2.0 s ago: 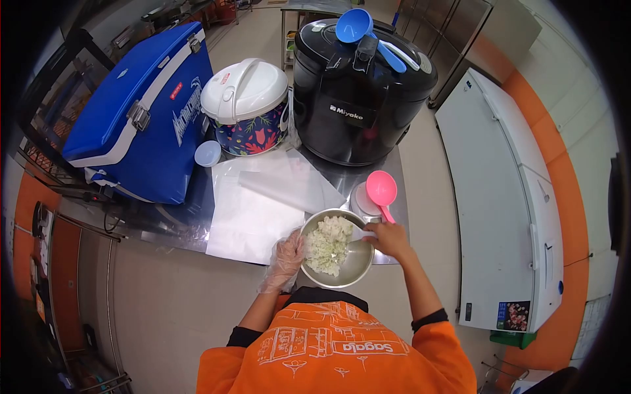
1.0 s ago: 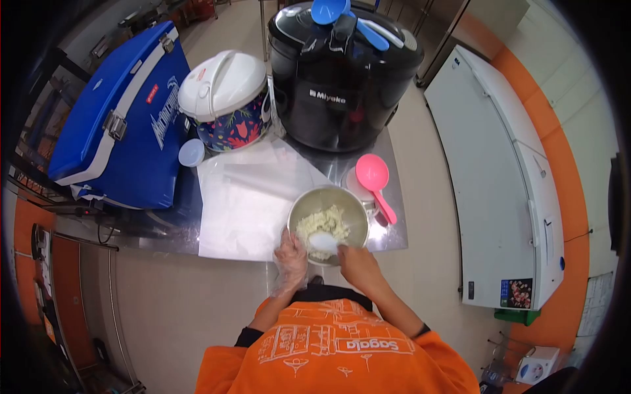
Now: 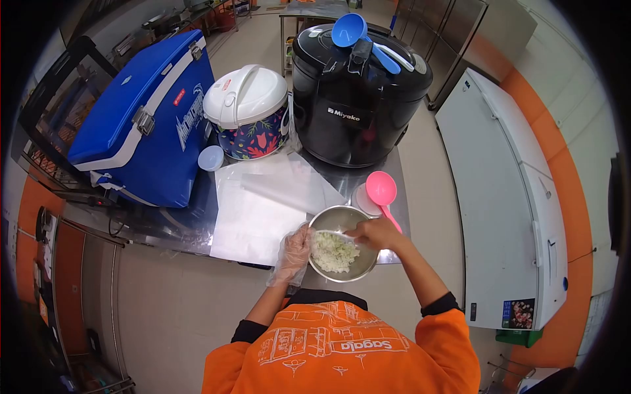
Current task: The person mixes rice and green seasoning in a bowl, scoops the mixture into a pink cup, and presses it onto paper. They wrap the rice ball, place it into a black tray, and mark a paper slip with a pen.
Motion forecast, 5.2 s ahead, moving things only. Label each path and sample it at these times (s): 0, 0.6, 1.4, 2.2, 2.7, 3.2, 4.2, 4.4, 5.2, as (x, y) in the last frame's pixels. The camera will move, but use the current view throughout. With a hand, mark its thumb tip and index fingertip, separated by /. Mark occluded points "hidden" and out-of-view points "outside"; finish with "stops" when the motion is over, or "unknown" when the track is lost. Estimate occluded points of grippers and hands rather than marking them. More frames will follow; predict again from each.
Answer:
white plastic rice paddle: (347, 235) (343, 262) (372, 238) (353, 247) (339, 250) (345, 257) (340, 247) (356, 225) (359, 248)
rice mixed with green seasoning: (333, 251) (337, 240) (335, 239) (330, 242) (331, 232) (335, 236) (326, 242) (331, 243) (329, 237)
left hand: (310, 231)/(310, 223) (307, 243)/(300, 232) (311, 240)/(304, 228) (310, 238)/(305, 229) (310, 242)/(299, 228) (313, 238)/(305, 225) (309, 215)/(309, 207) (307, 224)/(305, 215) (304, 231)/(300, 218)
right hand: (363, 241)/(350, 233) (357, 277)/(352, 263) (377, 248)/(378, 236) (374, 263)/(368, 252) (348, 257)/(345, 254) (354, 262)/(356, 263) (371, 254)/(354, 244) (373, 249)/(367, 226) (369, 255)/(367, 250)

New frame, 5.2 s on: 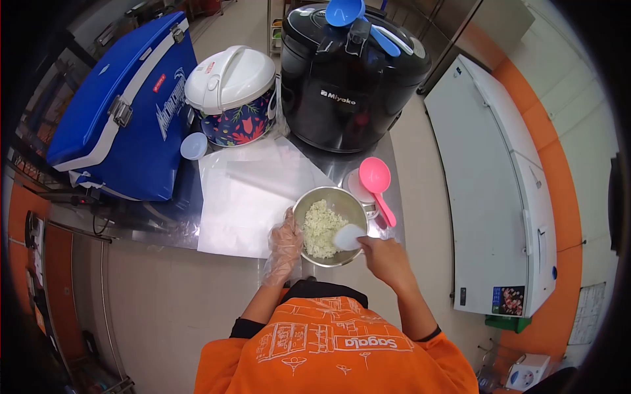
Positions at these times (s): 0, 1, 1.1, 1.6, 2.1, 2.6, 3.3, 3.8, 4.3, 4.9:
stainless steel mixing bowl: (329, 227) (333, 215) (333, 215) (330, 218) (345, 226) (341, 227) (342, 219) (345, 224) (352, 216) (352, 216)
white plastic rice paddle: (354, 239) (342, 222) (345, 228) (332, 246) (362, 221) (347, 234) (334, 238) (349, 231) (345, 227) (343, 220)
pink plastic scoop cup: (376, 180) (376, 180) (376, 180) (376, 180) (376, 180) (376, 180) (376, 180) (376, 180) (376, 180) (282, 181)
rice mixed with green seasoning: (322, 229) (326, 230) (322, 232) (325, 221) (332, 229) (328, 242) (331, 234) (330, 235) (332, 230) (332, 230)
left hand: (295, 222)/(291, 208) (297, 214)/(291, 204) (295, 219)/(289, 208) (296, 221)/(287, 209) (306, 223)/(302, 206) (301, 219)/(297, 208) (302, 223)/(296, 211) (301, 225)/(295, 209) (308, 203)/(302, 201) (298, 209)/(310, 214)
right hand: (365, 247)/(362, 242) (364, 246)/(355, 227) (362, 248)/(357, 228) (341, 254)/(338, 252) (370, 233)/(374, 226) (372, 245)/(364, 233) (346, 245)/(343, 241) (357, 238)/(357, 236) (389, 216)/(395, 204) (334, 249)/(350, 228)

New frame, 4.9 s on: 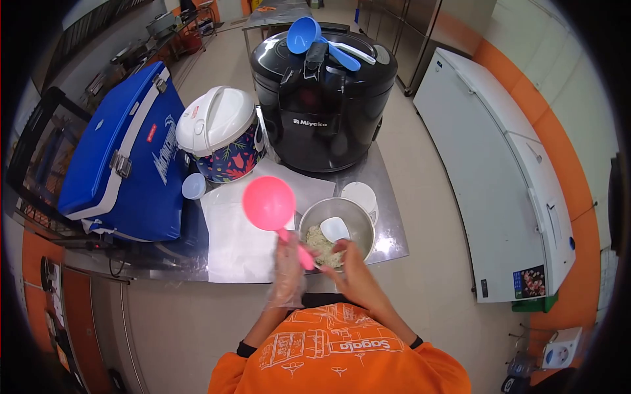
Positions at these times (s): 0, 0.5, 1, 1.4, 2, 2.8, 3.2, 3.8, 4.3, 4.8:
white plastic rice paddle: (338, 235) (368, 232) (370, 249) (363, 253) (344, 245) (343, 240) (347, 243) (319, 228) (339, 216) (326, 240)
pink plastic scoop cup: (272, 209) (318, 193) (316, 203) (335, 206) (308, 204) (283, 209) (289, 212) (306, 229) (294, 226) (305, 230)
rice mixed with green seasoning: (322, 248) (322, 248) (334, 246) (338, 247) (322, 243) (318, 228) (319, 233) (319, 221) (295, 223) (301, 221)
left hand: (289, 233)/(302, 235) (297, 215)/(288, 213) (314, 224)/(312, 220) (328, 224)/(324, 222) (307, 225)/(308, 220) (290, 231)/(291, 233) (280, 236)/(275, 242) (316, 267)/(306, 262) (289, 253)/(291, 264) (297, 257)/(295, 266)
right hand: (328, 264)/(341, 243) (378, 245)/(381, 241) (385, 247)/(382, 242) (369, 257)/(367, 247) (349, 247)/(349, 241) (348, 241)/(346, 237) (354, 246)/(352, 241) (310, 251)/(316, 248) (353, 226)/(352, 217) (346, 249)/(338, 239)

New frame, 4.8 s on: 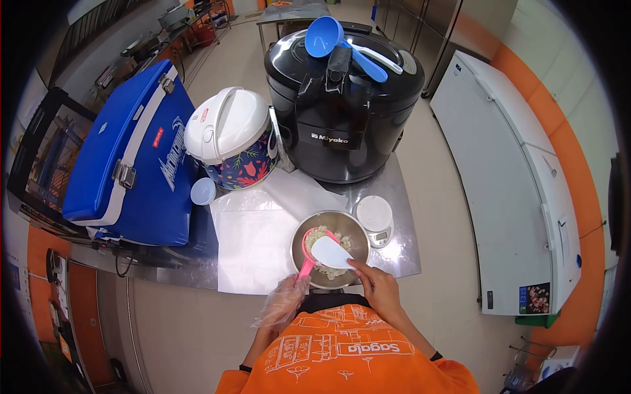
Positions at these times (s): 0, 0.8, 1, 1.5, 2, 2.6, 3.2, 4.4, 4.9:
stainless steel mixing bowl: (330, 249) (330, 249) (330, 249) (330, 249) (330, 249) (330, 249) (330, 249) (344, 257) (345, 259)
white plastic rice paddle: (339, 257) (348, 234) (337, 251) (373, 238) (335, 244) (346, 262) (340, 255) (349, 273) (360, 269)
pink plastic scoop cup: (318, 249) (329, 251) (325, 249) (304, 233) (287, 222) (298, 218) (311, 225) (351, 220) (370, 211)
rice mixed with green seasoning: (315, 241) (330, 248) (325, 248) (306, 230) (289, 218) (299, 214) (314, 222) (356, 220) (376, 213)
left hand: (310, 277)/(306, 285) (314, 280)/(309, 288) (312, 276)/(310, 284) (297, 262)/(293, 274) (294, 261)/(285, 262) (301, 253)/(298, 246) (303, 256)/(302, 243) (327, 248)/(327, 240) (341, 239)/(336, 230)
right hand: (360, 272)/(353, 262) (370, 249)/(363, 239) (353, 270)/(345, 260) (387, 257)/(387, 244) (350, 266)/(346, 251) (355, 283)/(355, 272) (352, 275)/(351, 261) (360, 293)/(362, 291) (369, 268)/(360, 271)

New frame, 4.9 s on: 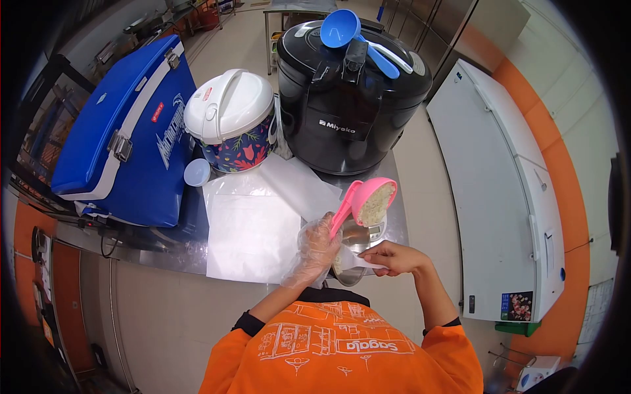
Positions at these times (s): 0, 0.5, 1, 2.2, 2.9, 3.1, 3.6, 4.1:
white plastic rice paddle: (356, 260) (364, 254) (354, 236) (356, 243) (341, 250) (359, 238) (368, 236) (353, 246)
pink plastic scoop cup: (370, 203) (313, 202) (334, 233) (308, 219) (314, 208) (303, 209) (333, 237) (334, 241)
rice mixed with green seasoning: (376, 205) (315, 199) (338, 230) (312, 216) (317, 204) (304, 205) (334, 233) (329, 235)
left hand: (339, 229)/(335, 220) (306, 232)/(302, 227) (323, 261)/(312, 263) (300, 257)/(291, 252) (311, 239)/(306, 246) (300, 237)/(300, 250) (326, 263)/(327, 270) (325, 274)/(320, 269)
right hand: (366, 259)/(355, 262) (382, 257)/(369, 258) (359, 267)/(362, 246) (371, 235)/(370, 231) (360, 239)/(358, 243) (382, 238)/(374, 237) (385, 263)/(382, 246) (363, 273)/(361, 250)

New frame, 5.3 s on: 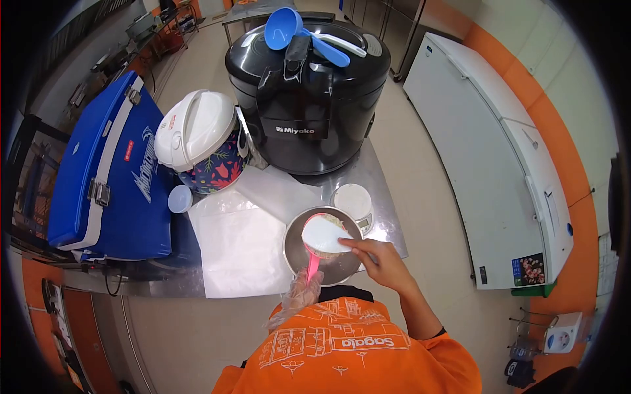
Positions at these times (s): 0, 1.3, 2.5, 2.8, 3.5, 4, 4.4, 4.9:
white plastic rice paddle: (332, 237) (340, 243) (327, 251) (330, 243) (331, 237) (325, 236) (348, 245) (335, 248)
pink plastic scoop cup: (322, 240) (313, 239) (312, 237) (315, 243) (310, 237) (307, 242) (272, 247) (257, 258)
rice mixed with green seasoning: (324, 234) (311, 234) (313, 226) (309, 229) (301, 234) (300, 247) (271, 242) (255, 252)
left hand: (316, 272)/(315, 271) (315, 271)/(310, 268) (309, 272)/(303, 266) (306, 281)/(295, 274) (312, 270)/(307, 270) (308, 275)/(304, 271) (285, 279)/(284, 283) (278, 287)/(279, 290)
right hand: (357, 251)/(345, 239) (353, 262)/(349, 246) (353, 272)/(336, 257) (354, 259)/(341, 246) (352, 255)/(341, 237) (345, 256)/(335, 240) (362, 246)/(371, 227) (360, 239)/(361, 232)

